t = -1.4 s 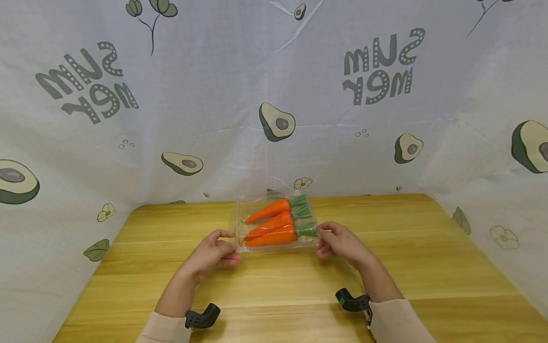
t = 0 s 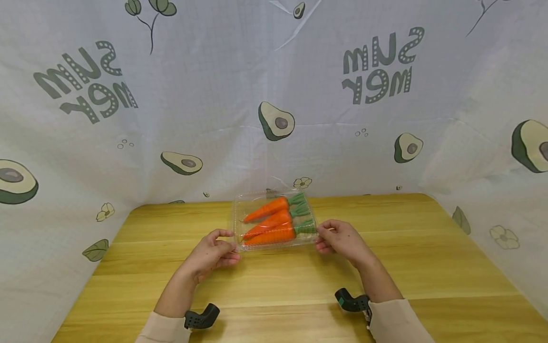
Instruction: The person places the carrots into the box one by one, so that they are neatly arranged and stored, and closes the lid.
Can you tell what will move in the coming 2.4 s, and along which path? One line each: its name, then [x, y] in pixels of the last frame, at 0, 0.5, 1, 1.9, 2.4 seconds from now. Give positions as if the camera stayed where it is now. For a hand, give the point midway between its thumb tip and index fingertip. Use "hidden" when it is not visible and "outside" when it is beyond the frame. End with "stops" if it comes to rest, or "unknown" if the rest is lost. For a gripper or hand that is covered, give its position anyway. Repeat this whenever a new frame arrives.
right hand: [327, 233] [327, 234] [327, 234] [324, 241] [324, 245]

